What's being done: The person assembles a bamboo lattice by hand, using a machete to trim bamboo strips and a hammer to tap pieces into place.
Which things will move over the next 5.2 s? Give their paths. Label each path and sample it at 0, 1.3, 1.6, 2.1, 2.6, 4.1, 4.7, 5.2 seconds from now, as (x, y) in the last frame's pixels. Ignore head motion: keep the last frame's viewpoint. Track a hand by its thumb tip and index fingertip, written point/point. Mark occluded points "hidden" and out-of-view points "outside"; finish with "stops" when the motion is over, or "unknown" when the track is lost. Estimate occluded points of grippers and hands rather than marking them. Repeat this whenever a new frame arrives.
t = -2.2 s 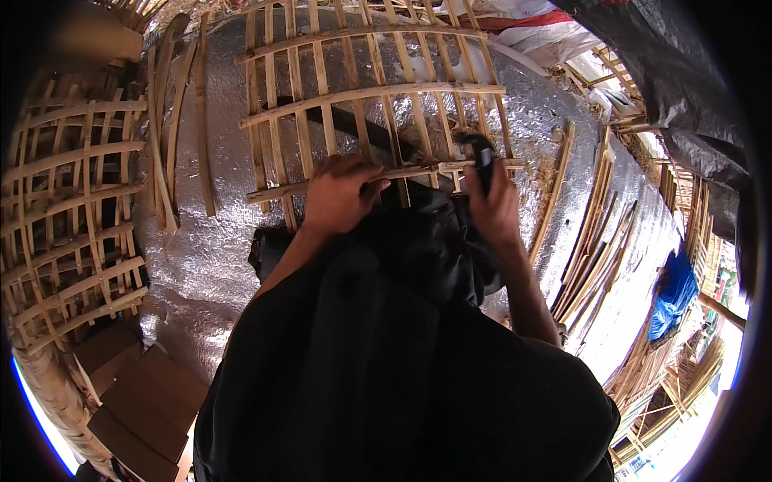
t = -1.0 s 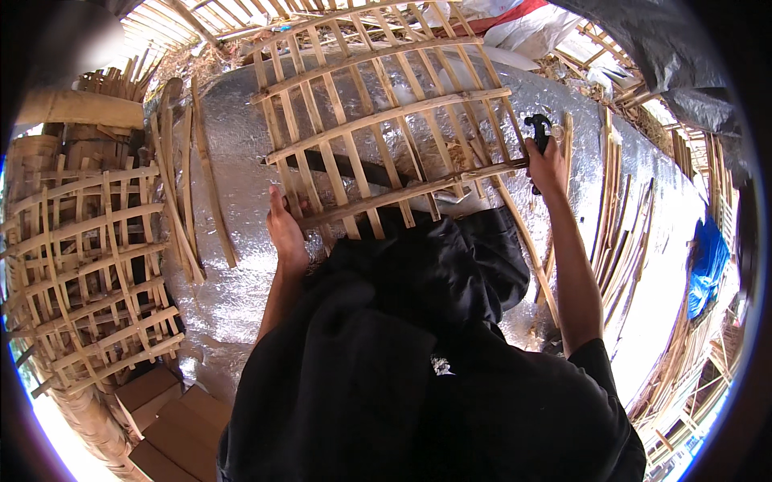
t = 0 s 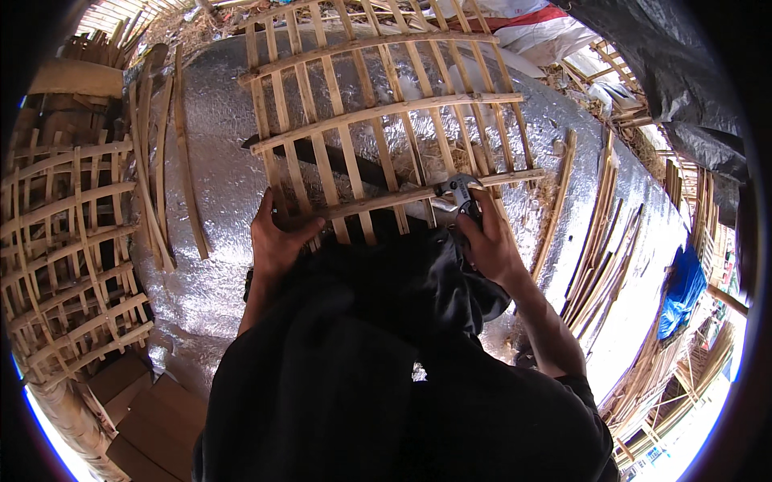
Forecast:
black claw hammer: (466, 200) (480, 186) (489, 206) (456, 213) (466, 205) (466, 221) (443, 208) (464, 202)
left hand: (320, 223)/(278, 191) (325, 223)/(288, 191) (324, 222)/(288, 193) (324, 219)/(290, 191) (349, 219)/(311, 189) (349, 220)/(313, 193) (352, 217)/(313, 187) (348, 216)/(307, 190)
right hand: (464, 217)/(471, 188) (470, 206)/(486, 175) (448, 227)/(461, 205) (442, 230)/(465, 204) (456, 222)/(473, 203) (452, 227)/(460, 210) (434, 219)/(449, 198) (459, 212)/(483, 188)

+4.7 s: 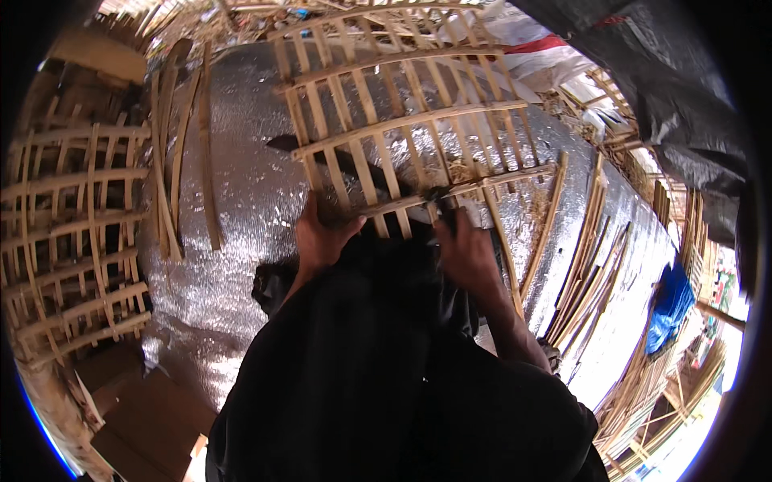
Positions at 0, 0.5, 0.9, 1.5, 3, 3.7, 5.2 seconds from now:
bamboo lattice panel: (405, 108) (404, 109) (406, 108) (417, 102) (419, 98) (413, 97) (429, 96)
black claw hammer: (446, 212) (467, 206) (463, 206) (490, 201) (436, 203) (470, 191) (458, 206)
left hand: (363, 215)/(327, 186) (359, 215)/(321, 189) (374, 219)/(333, 195) (389, 211)/(349, 184) (388, 208)/(354, 185) (404, 210)/(365, 184) (390, 210)/(357, 174)
right hand: (438, 222)/(452, 204) (461, 216)/(484, 195) (452, 215)/(463, 212) (465, 215)/(471, 200) (430, 219)/(447, 202) (469, 202)/(466, 210) (449, 216)/(461, 197)

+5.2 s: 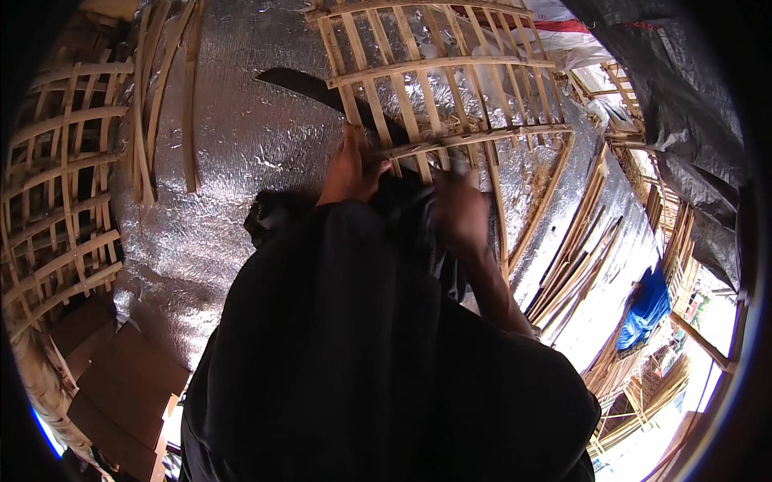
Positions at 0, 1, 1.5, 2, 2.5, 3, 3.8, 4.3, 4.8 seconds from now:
bamboo lattice panel: (439, 55) (433, 57) (436, 48) (444, 51) (443, 47) (438, 47) (438, 45) (433, 46) (432, 41)
black claw hammer: (456, 171) (461, 162) (469, 153) (481, 173) (498, 166) (484, 163) (433, 166) (411, 179) (422, 170)
left hand: (382, 166)/(350, 126) (390, 167)/(354, 126) (406, 164)/(381, 152) (402, 171)/(389, 151) (398, 170)/(388, 155) (397, 168)/(387, 154) (392, 170)/(381, 154) (395, 177)/(388, 162) (395, 171)/(388, 158)
right hand: (446, 179)/(460, 162) (447, 169)/(464, 163) (456, 161)/(468, 162) (442, 195)/(449, 180) (453, 178)/(461, 170) (441, 180)/(449, 176) (426, 180)/(443, 172) (412, 201)/(430, 179) (419, 184)/(436, 177)

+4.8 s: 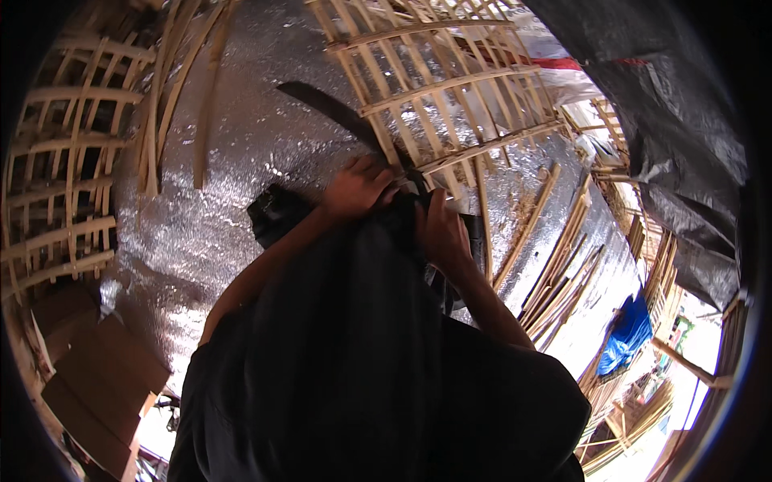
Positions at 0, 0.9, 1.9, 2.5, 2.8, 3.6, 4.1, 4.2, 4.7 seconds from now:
black claw hammer: (422, 193) (467, 186) (453, 192) (462, 196) (428, 194) (437, 183) (457, 181) (449, 196) (446, 188)
left hand: (395, 192)/(390, 179) (411, 188)/(406, 175) (409, 188)/(405, 177) (412, 190)/(404, 180) (410, 190)/(407, 176) (414, 188)/(410, 176) (412, 186)/(404, 173) (414, 191)/(409, 177) (409, 191)/(405, 178)
right hand: (418, 206)/(434, 201) (454, 195)/(469, 187) (439, 197)/(455, 190) (453, 212)/(468, 194) (438, 217)/(445, 199) (430, 199)/(446, 198) (441, 194)/(457, 187) (446, 197)/(463, 192) (440, 204)/(449, 194)

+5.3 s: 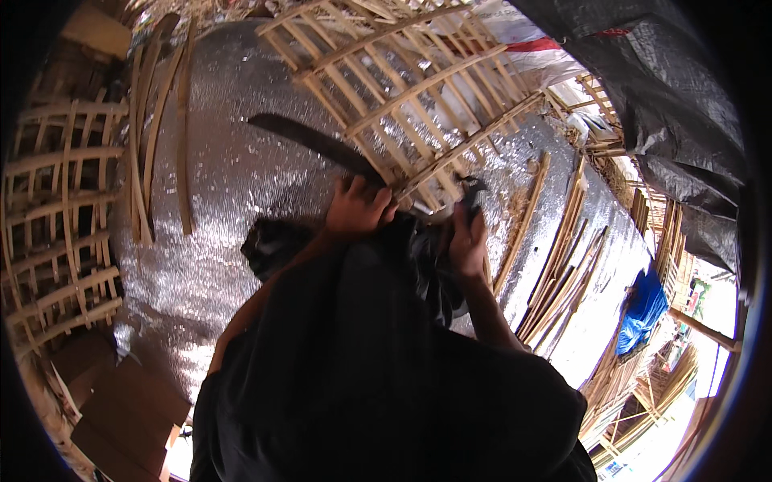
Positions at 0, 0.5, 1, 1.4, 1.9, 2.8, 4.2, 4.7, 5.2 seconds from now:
bamboo lattice panel: (413, 82) (410, 85) (406, 84) (408, 86) (408, 88) (411, 91) (417, 80) (450, 4) outside
black claw hammer: (469, 200) (445, 210) (411, 201) (459, 188) (426, 202) (446, 190) hidden hidden hidden
left hand: (393, 208)/(392, 189) (386, 210)/(381, 197) (388, 206)/(382, 194) (382, 212)/(379, 193) (382, 207)/(379, 190) (385, 213)/(388, 191) (359, 200)/(351, 186) (254, 188)/(232, 167) (326, 164)/(300, 122)
right hand: (463, 208)/(460, 210) (432, 222)/(441, 206) (416, 213)/(427, 197) (440, 217)/(446, 193) (427, 215)/(438, 200) (435, 217)/(441, 200) (429, 112)/(452, 113) (445, 56)/(465, 91) (289, 14)/(348, 57)

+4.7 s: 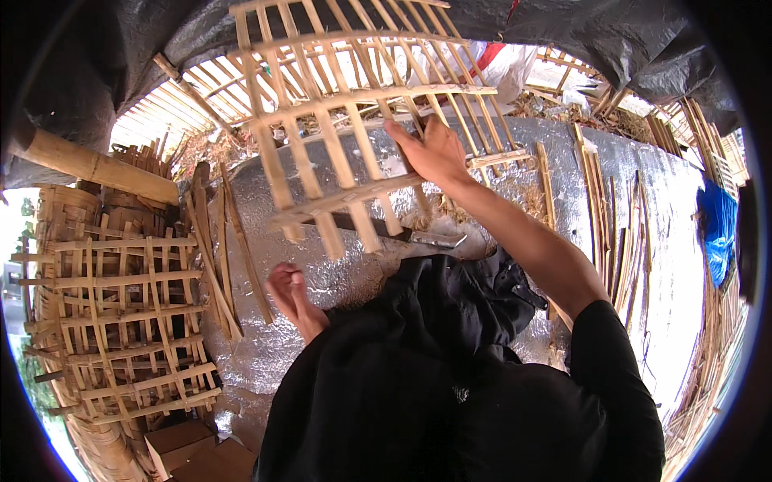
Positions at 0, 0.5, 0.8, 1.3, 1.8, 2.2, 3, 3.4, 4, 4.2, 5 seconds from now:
bamboo lattice panel: (368, 87) (300, 90) (309, 129) (330, 208) (351, 232) (351, 234) (346, 223) (363, 203) (350, 213) (355, 215) (350, 218)
left hand: (301, 271)/(284, 263) (339, 237)/(318, 218) (308, 272)/(322, 253) (327, 333)/(325, 314) (348, 329)/(333, 311) (355, 300)/(345, 298) (349, 286)/(334, 280) (350, 254)/(342, 230) (423, 229)/(414, 218) (424, 230)/(418, 220) (428, 230)/(419, 224)
right hand: (384, 126)/(423, 139) (268, 156)/(320, 163) (276, 196)/(324, 200) (341, 310)/(357, 278) (491, 237)/(491, 225) (465, 245)/(460, 224) (474, 227)/(473, 206) (502, 263)/(518, 241) (522, 317)/(531, 288) (526, 312)/(533, 292) (475, 242)/(477, 243)

